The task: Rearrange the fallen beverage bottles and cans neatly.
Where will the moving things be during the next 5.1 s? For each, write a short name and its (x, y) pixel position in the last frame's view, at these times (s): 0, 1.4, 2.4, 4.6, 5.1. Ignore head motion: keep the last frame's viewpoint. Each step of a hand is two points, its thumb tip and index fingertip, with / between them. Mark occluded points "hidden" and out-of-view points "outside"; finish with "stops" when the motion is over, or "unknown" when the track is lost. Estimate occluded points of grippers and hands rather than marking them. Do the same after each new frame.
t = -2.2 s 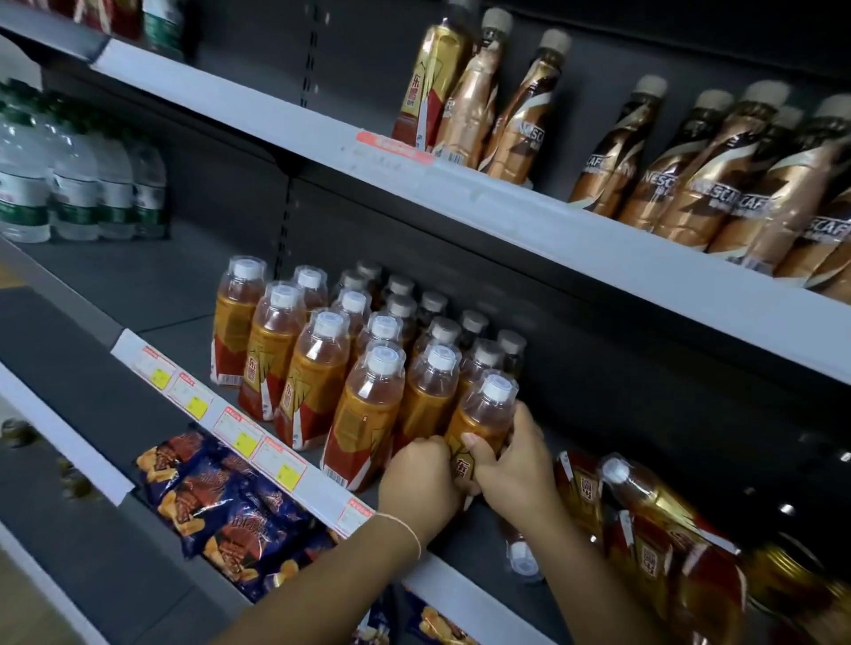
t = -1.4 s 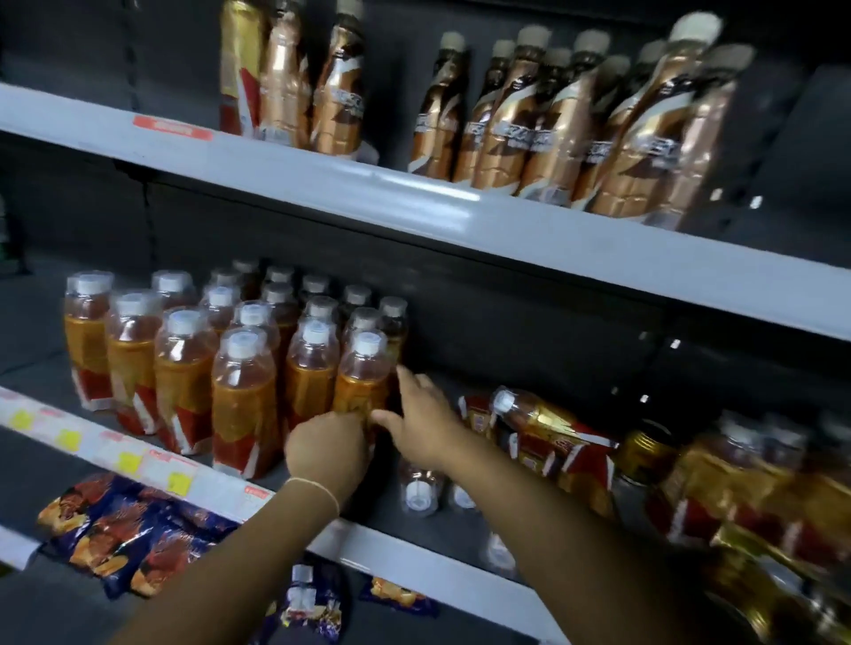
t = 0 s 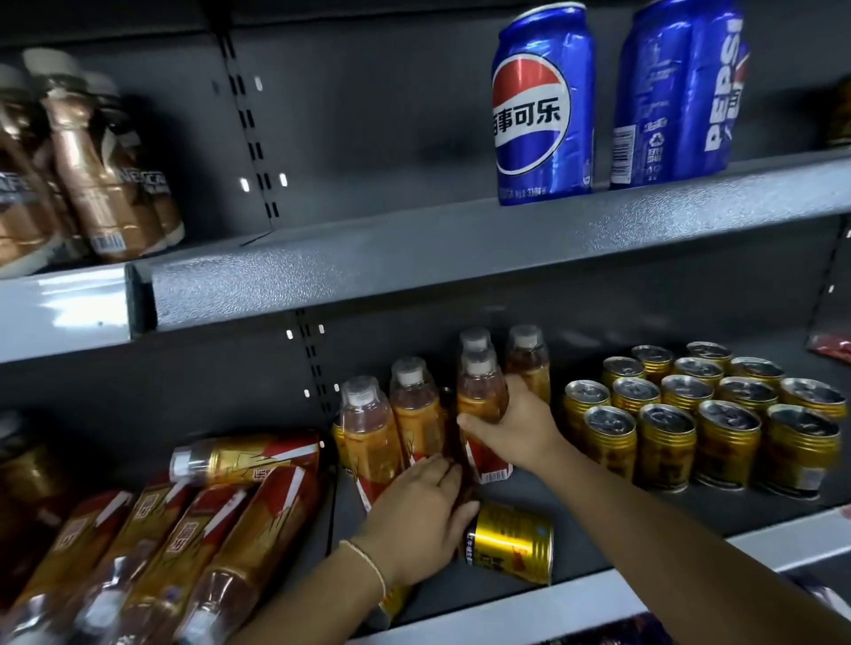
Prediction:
amber drink bottle with gold and red label: (484, 416) outside outside outside outside
left hand: (476, 496)/(465, 451) outside outside outside outside
right hand: (461, 420)/(488, 388) outside outside outside outside

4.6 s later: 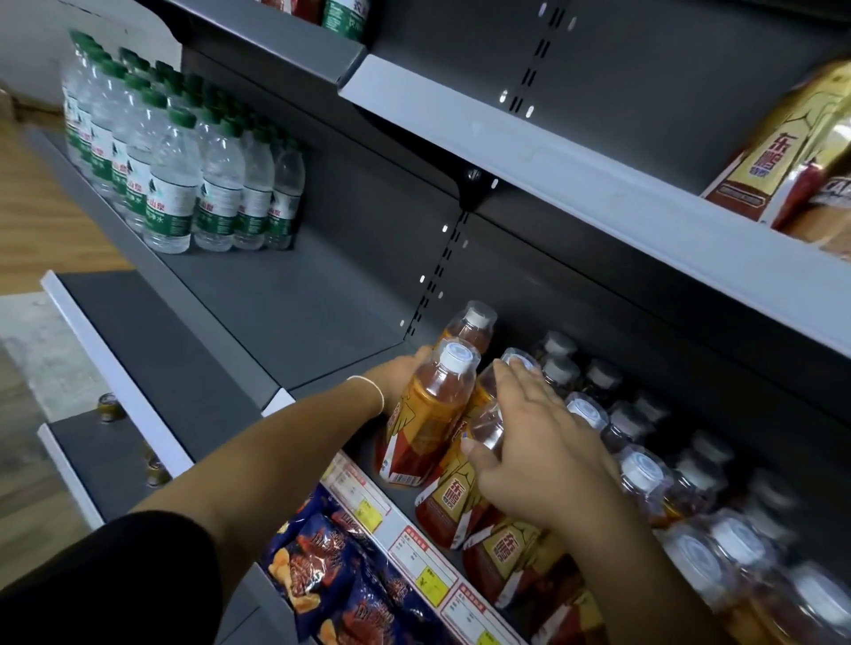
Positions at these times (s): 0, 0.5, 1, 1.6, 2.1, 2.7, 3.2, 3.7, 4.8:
amber drink bottle with gold and red label: outside outside outside outside outside outside outside outside (370, 414)
left hand: (432, 387)/(430, 384) (389, 421)/(395, 406) outside outside outside outside outside outside (404, 446)/(364, 405)
right hand: (463, 430)/(501, 343) (469, 433)/(503, 352) outside outside outside outside outside outside (470, 375)/(492, 344)

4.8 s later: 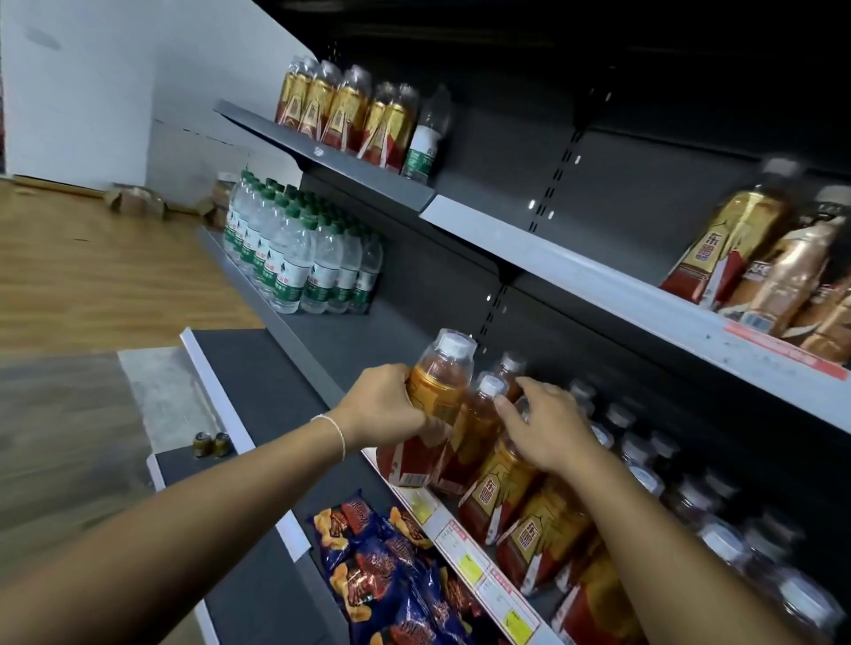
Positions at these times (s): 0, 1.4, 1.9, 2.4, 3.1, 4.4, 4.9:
amber drink bottle with gold and red label: (428, 410) (467, 386) (466, 384) (476, 372) stops
left hand: (450, 430)/(424, 405) (470, 411)/(468, 387) (446, 428)/(451, 396) (482, 455)/(478, 444) outside outside outside
right hand: (498, 394)/(518, 377) (486, 396)/(509, 368) (480, 395)/(508, 368) (528, 400)/(550, 381) outside unknown

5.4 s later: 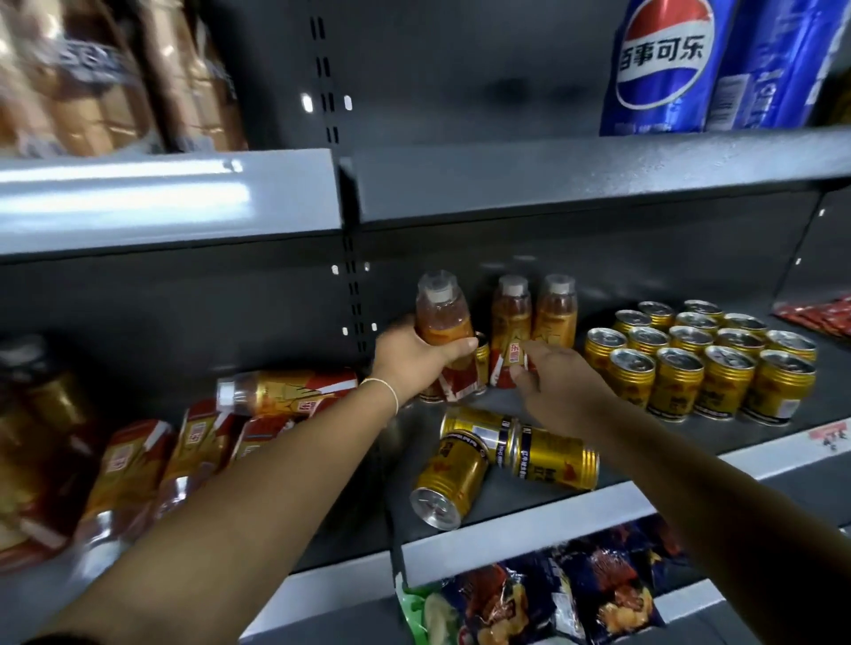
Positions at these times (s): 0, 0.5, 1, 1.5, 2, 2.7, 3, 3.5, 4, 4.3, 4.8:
amber drink bottle with gold and red label: (449, 336) (267, 397) outside outside outside outside outside outside outside outside outside
left hand: (475, 341)/(443, 328) (308, 396)/(289, 379) outside outside outside outside outside outside outside outside outside
right hand: (514, 368)/(519, 350) (360, 355)/(370, 325) outside outside outside outside outside outside outside outside outside

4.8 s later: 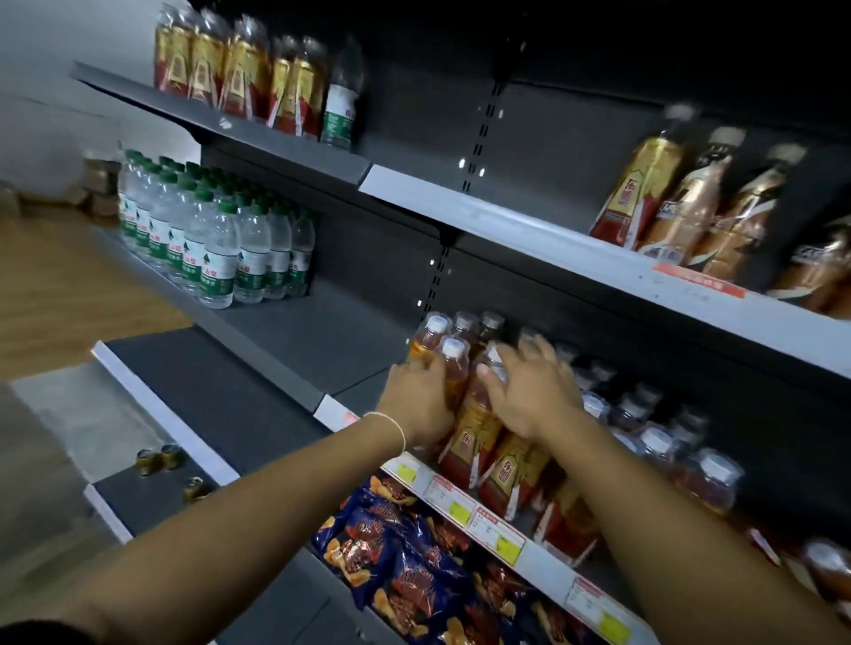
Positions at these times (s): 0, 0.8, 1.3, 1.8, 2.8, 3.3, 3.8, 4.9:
left hand: (450, 403)/(440, 365) outside outside outside outside outside outside outside/(816, 592)
right hand: (482, 364)/(498, 342) outside outside outside outside outside outside outside

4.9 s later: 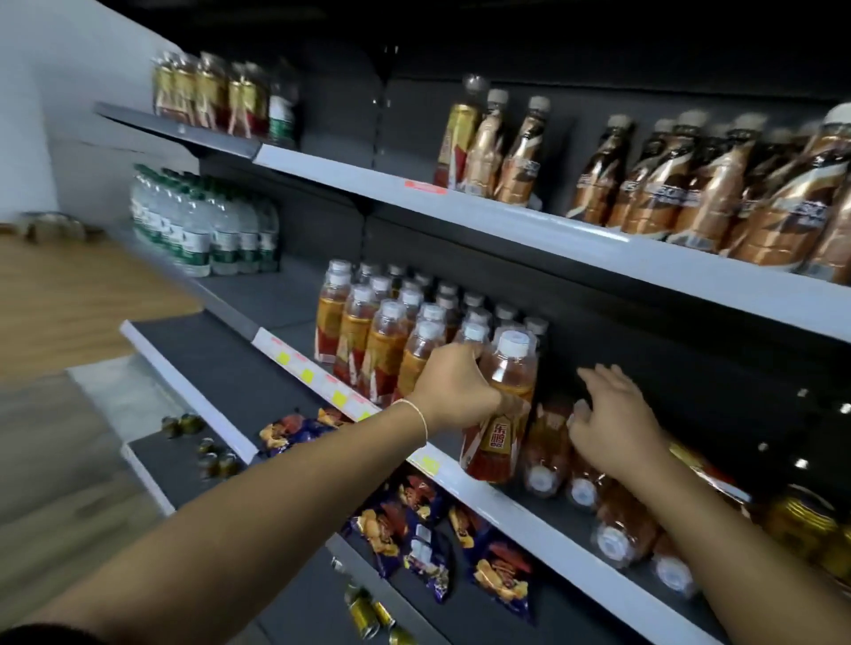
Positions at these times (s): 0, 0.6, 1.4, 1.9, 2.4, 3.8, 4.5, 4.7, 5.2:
amber drink bottle with gold and red label: (500, 406) (345, 344) (283, 299) (286, 285) (282, 286) (295, 299) hidden hidden hidden
left hand: (527, 405)/(493, 385) (370, 343)/(339, 336) (308, 301)/(284, 298) (312, 295)/(297, 290) (313, 299)/(297, 285) (508, 399)/(510, 349) outside outside outside
right hand: (579, 400)/(584, 365) (421, 314)/(419, 287) (338, 286)/(340, 260) (333, 297)/(337, 262) (331, 304)/(338, 265) (561, 420)/(573, 375) outside outside outside

